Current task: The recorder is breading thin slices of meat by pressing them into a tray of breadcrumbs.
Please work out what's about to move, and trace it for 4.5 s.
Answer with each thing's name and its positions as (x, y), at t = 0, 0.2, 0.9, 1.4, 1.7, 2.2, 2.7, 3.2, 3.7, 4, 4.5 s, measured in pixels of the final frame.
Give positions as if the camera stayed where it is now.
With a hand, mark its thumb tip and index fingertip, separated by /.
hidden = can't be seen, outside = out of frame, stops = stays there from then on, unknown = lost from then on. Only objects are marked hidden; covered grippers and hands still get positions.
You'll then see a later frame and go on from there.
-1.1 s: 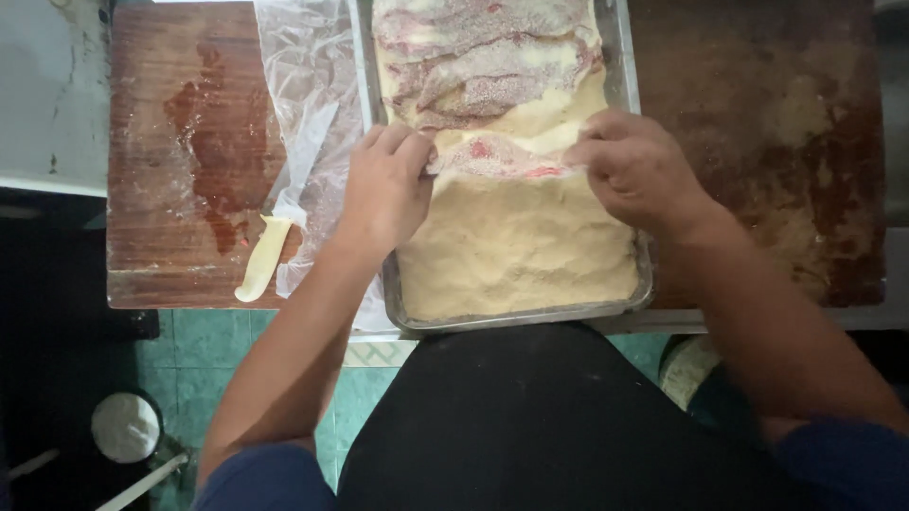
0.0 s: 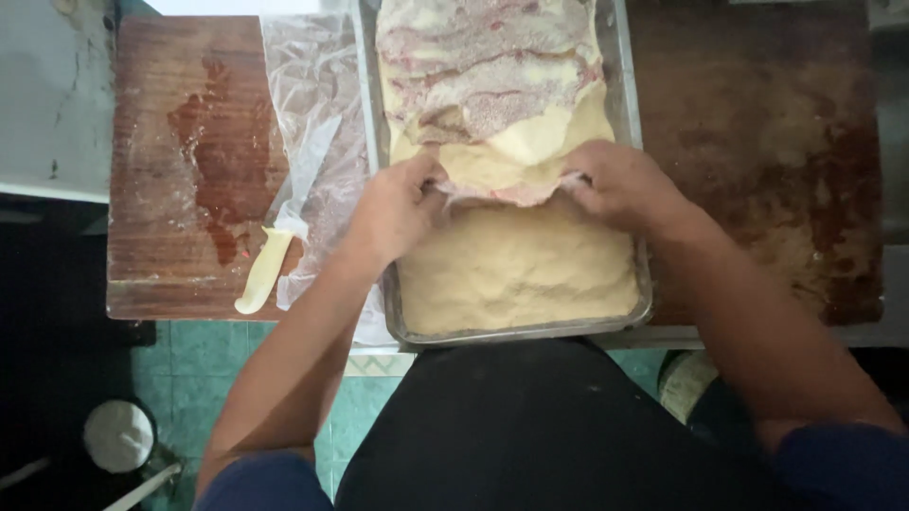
breaded meat slice: (506, 189) (503, 86) (513, 125) stops
metal tray of breadcrumbs: (506, 163) (506, 163) (510, 165) (531, 167) (539, 169) (575, 165) (578, 156) (563, 158) (541, 150) (540, 161) (538, 180)
knife with cream handle: (287, 220) (287, 220) (287, 220) (287, 220) (287, 220) (287, 220) (287, 220) (287, 220) (245, 216) (200, 238) (527, 187)
clear plastic sheet: (324, 156) (324, 156) (324, 156) (324, 156) (324, 156) (360, 158) (357, 182) (346, 194) (338, 185) stops
left hand: (438, 188)/(436, 172) (421, 72)/(416, 53) (386, 177)/(371, 150) (407, 166)/(395, 151) (412, 177)/(401, 155) (420, 81)/(418, 35) (411, 264)/(398, 215) (410, 343)/(412, 328) (267, 267)/(241, 259) (206, 290)/(179, 289) (510, 284)/(505, 252)
right hand: (572, 184)/(572, 178) (591, 60)/(596, 64) (623, 173)/(637, 149) (655, 176)/(675, 153) (661, 179)/(683, 156) (690, 193)/(689, 185) (688, 192)/(691, 188) (668, 198)/(669, 189) (650, 183)/(658, 164) (657, 187)/(674, 160) (523, 321)/(506, 269)

